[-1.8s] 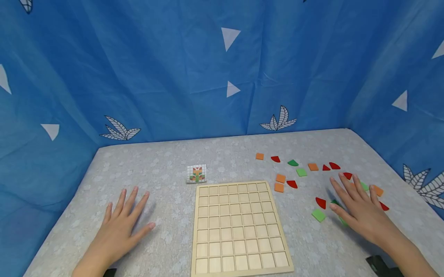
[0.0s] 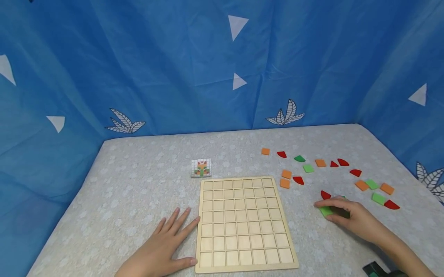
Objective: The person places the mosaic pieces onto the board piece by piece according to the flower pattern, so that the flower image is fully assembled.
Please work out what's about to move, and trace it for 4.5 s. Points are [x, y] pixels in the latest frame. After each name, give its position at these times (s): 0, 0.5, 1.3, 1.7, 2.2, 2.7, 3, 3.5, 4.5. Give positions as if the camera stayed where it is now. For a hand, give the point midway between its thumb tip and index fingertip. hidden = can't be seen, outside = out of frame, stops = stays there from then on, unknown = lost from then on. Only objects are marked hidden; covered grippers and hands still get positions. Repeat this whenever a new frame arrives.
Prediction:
light green square tile: [325, 211] [326, 211] [325, 211] [325, 211] [325, 205] [292, 202] [270, 214] [248, 242] [246, 257]
right hand: [322, 215] [324, 214] [321, 214] [321, 213] [321, 205] [292, 199] [269, 214] [246, 242] [245, 256]

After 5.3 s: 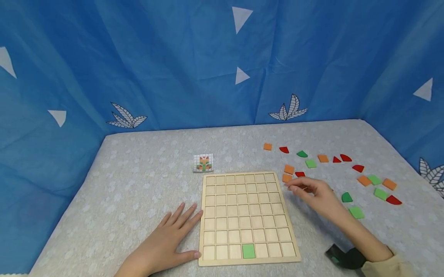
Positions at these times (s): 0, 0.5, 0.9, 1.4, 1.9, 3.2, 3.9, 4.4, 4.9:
light green square tile: [356, 212] [356, 212] [356, 212] [357, 212] [357, 211] [358, 211] [350, 205] [325, 198] [289, 200]
right hand: [289, 189] [349, 188] [362, 209] [359, 214] [360, 214] [359, 213] [353, 203] [330, 196] [294, 197]

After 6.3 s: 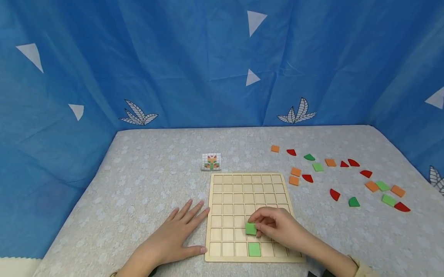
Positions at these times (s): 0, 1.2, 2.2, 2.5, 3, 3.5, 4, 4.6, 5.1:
right hand: [251, 228] [251, 233] [304, 192] [330, 192] [350, 200] [351, 203] [353, 203] stops

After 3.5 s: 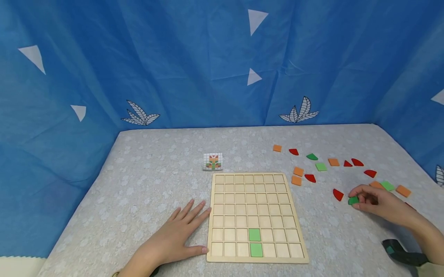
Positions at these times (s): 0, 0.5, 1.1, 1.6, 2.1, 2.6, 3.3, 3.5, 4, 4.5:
dark green quarter-circle tile: [354, 200] [355, 200] [359, 200] [359, 200] [357, 200] [351, 199] [351, 199] [350, 199] [350, 199] [373, 206]

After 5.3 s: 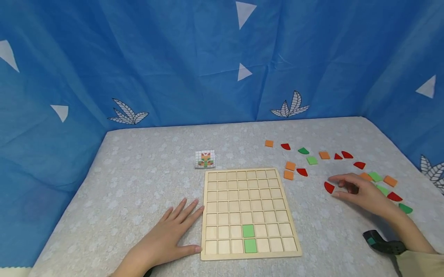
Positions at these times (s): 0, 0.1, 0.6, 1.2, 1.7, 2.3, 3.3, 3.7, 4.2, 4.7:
red quarter-circle tile: [329, 187] [327, 188] [327, 188] [327, 186] [317, 177] [285, 175] [263, 176] stops
right hand: [335, 191] [332, 191] [332, 192] [332, 188] [321, 178] [289, 175] [266, 177] [261, 179] [260, 181] [259, 182]

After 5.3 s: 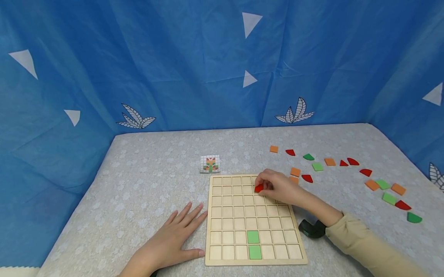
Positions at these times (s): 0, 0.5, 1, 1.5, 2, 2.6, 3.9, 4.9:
red quarter-circle tile: [307, 178] [307, 178] [307, 178] [307, 178] [307, 178] [307, 178] [291, 175] [248, 182]
right hand: [258, 193] [257, 193] [257, 193] [259, 190] [305, 175] [310, 180] [292, 172] [248, 182]

